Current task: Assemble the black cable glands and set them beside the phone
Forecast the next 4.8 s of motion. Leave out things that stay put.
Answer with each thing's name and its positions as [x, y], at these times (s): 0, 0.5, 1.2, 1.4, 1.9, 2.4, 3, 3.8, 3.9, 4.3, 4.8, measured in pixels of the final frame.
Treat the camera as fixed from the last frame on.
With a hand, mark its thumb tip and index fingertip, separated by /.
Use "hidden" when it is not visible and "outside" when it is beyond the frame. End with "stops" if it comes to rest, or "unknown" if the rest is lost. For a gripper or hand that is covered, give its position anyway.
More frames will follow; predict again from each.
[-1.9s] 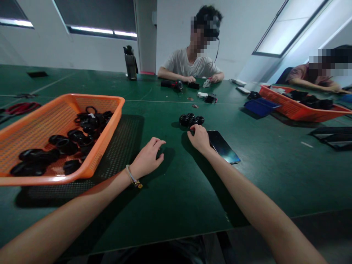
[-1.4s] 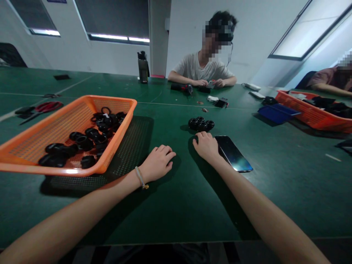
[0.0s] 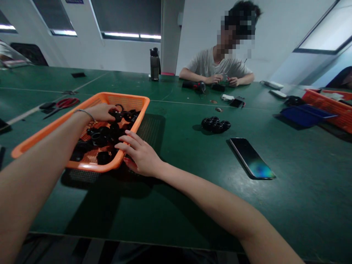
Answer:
black cable gland body: hidden [116, 112] [127, 101] [144, 109] [177, 150] [175, 157] [178, 156] [172, 153] stops
black cable gland cap nut: hidden hidden [134, 102] [154, 108] [186, 151] [181, 156] [189, 157] [194, 151] stops
left hand: [121, 117]/[121, 117] [128, 115]/[122, 117] [137, 104]/[131, 109] [156, 113]/[147, 110] [180, 155]/[175, 150] [176, 161]/[178, 147] [175, 167]/[184, 148] [177, 159]/[179, 148] [176, 158]/[178, 147] [177, 158]/[178, 146] [179, 159]/[178, 147]
right hand: [126, 157]/[114, 148] [130, 157]/[115, 148] [130, 156]/[113, 146] [138, 153]/[126, 141] [187, 156]/[181, 143] [188, 158]/[182, 142] [184, 163]/[183, 152] [189, 155]/[188, 145] [189, 154]/[189, 144] [190, 153]/[189, 146] [191, 151]/[190, 148]

